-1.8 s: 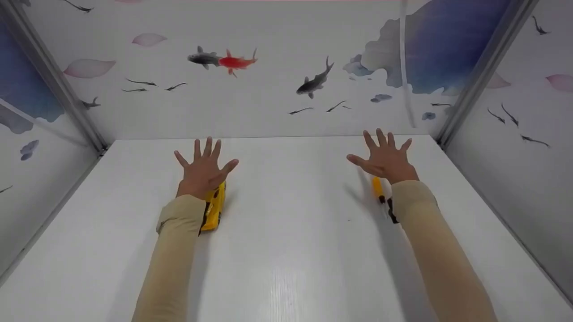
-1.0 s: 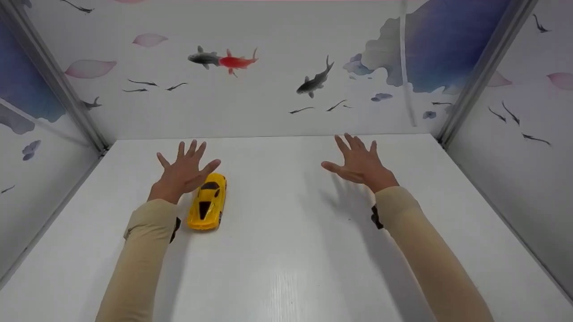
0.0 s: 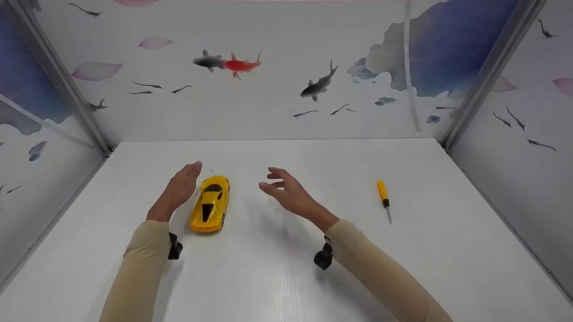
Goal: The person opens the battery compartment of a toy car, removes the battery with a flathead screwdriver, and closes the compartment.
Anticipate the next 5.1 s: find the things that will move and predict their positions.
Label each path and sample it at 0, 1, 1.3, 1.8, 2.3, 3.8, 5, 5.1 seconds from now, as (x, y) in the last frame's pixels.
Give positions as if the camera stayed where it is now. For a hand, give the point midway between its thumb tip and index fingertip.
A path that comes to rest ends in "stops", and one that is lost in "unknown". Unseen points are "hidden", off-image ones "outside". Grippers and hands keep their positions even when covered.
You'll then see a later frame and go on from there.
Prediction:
yellow toy car: (211, 205) (211, 205) (210, 204) (214, 206) (228, 202) (280, 182) (305, 181) (306, 181)
left hand: (205, 165) (212, 176) (213, 179) (217, 181) (219, 179) (254, 173) (280, 178) (279, 177)
right hand: (269, 178) (231, 212) (227, 215) (227, 218) (247, 211) (318, 185) (343, 173) (343, 173)

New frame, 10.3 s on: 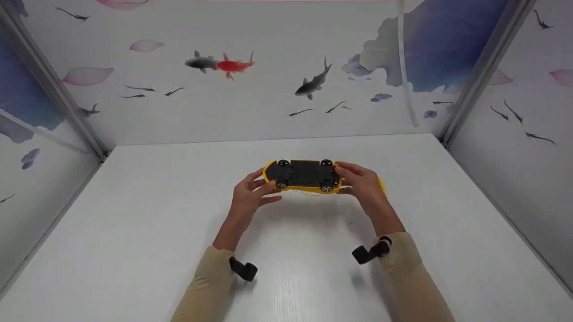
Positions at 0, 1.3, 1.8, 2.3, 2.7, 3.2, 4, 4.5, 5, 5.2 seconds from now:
yellow toy car: (303, 176) (296, 181) (292, 184) (290, 184) (289, 185) (290, 187) (293, 186) (296, 190) (298, 198) (298, 200)
black battery cover: (305, 173) (298, 177) (294, 181) (291, 182) (290, 183) (292, 186) (293, 186) (296, 188) (298, 196) (298, 198)
left hand: (276, 175) (274, 173) (274, 172) (272, 173) (277, 175) (279, 179) (281, 179) (283, 182) (288, 191) (288, 193)
right hand: (339, 167) (322, 181) (312, 187) (309, 187) (309, 187) (309, 187) (311, 182) (314, 184) (316, 186) (315, 189)

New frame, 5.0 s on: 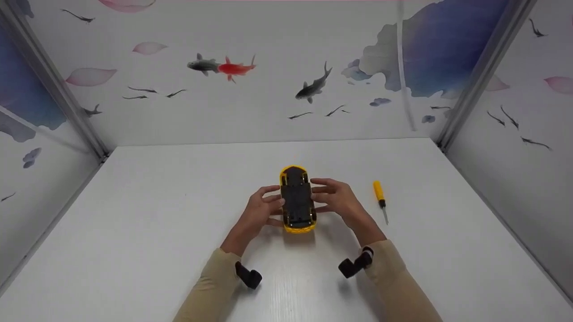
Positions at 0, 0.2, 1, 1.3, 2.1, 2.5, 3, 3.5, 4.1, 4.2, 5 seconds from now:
yellow toy car: (297, 199) (298, 201) (298, 210) (298, 212) stops
black battery cover: (297, 198) (298, 200) (298, 209) (298, 210) (300, 212) (301, 212) (301, 209) (301, 208) (302, 201) (303, 201) (326, 187)
left hand: (287, 193) (287, 195) (288, 203) (290, 203) stops
right hand: (315, 188) (314, 191) (313, 198) (311, 199) (310, 203) (313, 203) (315, 198) (314, 198) (319, 190) (318, 190) (342, 179)

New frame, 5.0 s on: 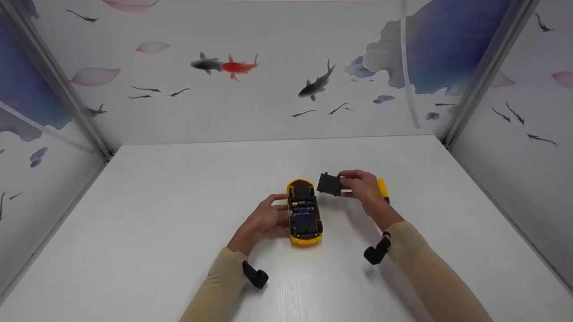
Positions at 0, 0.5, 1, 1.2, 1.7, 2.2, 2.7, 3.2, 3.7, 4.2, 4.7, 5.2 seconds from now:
black battery cover: (329, 184) (338, 185) (340, 189) stops
yellow-handled screwdriver: (385, 193) (385, 193) (385, 193) (385, 193) (385, 193) (385, 193) (387, 197) (375, 193) (365, 186) (357, 179) (343, 178) (339, 182)
right hand: (345, 177) (352, 179) (354, 184) (355, 184) (373, 176) (382, 184) (385, 186) (372, 181) (365, 172) (362, 168) (350, 171) (346, 175)

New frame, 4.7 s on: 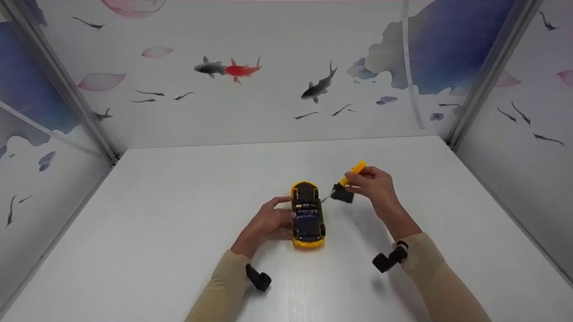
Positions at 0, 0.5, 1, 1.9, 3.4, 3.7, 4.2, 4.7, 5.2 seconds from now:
yellow-handled screwdriver: (345, 181) (342, 184) (339, 185) (327, 187) (343, 188) (345, 187) (340, 189) stops
right hand: (353, 173) (349, 177) (345, 179) (333, 181) (351, 181) (351, 179) (344, 183) stops

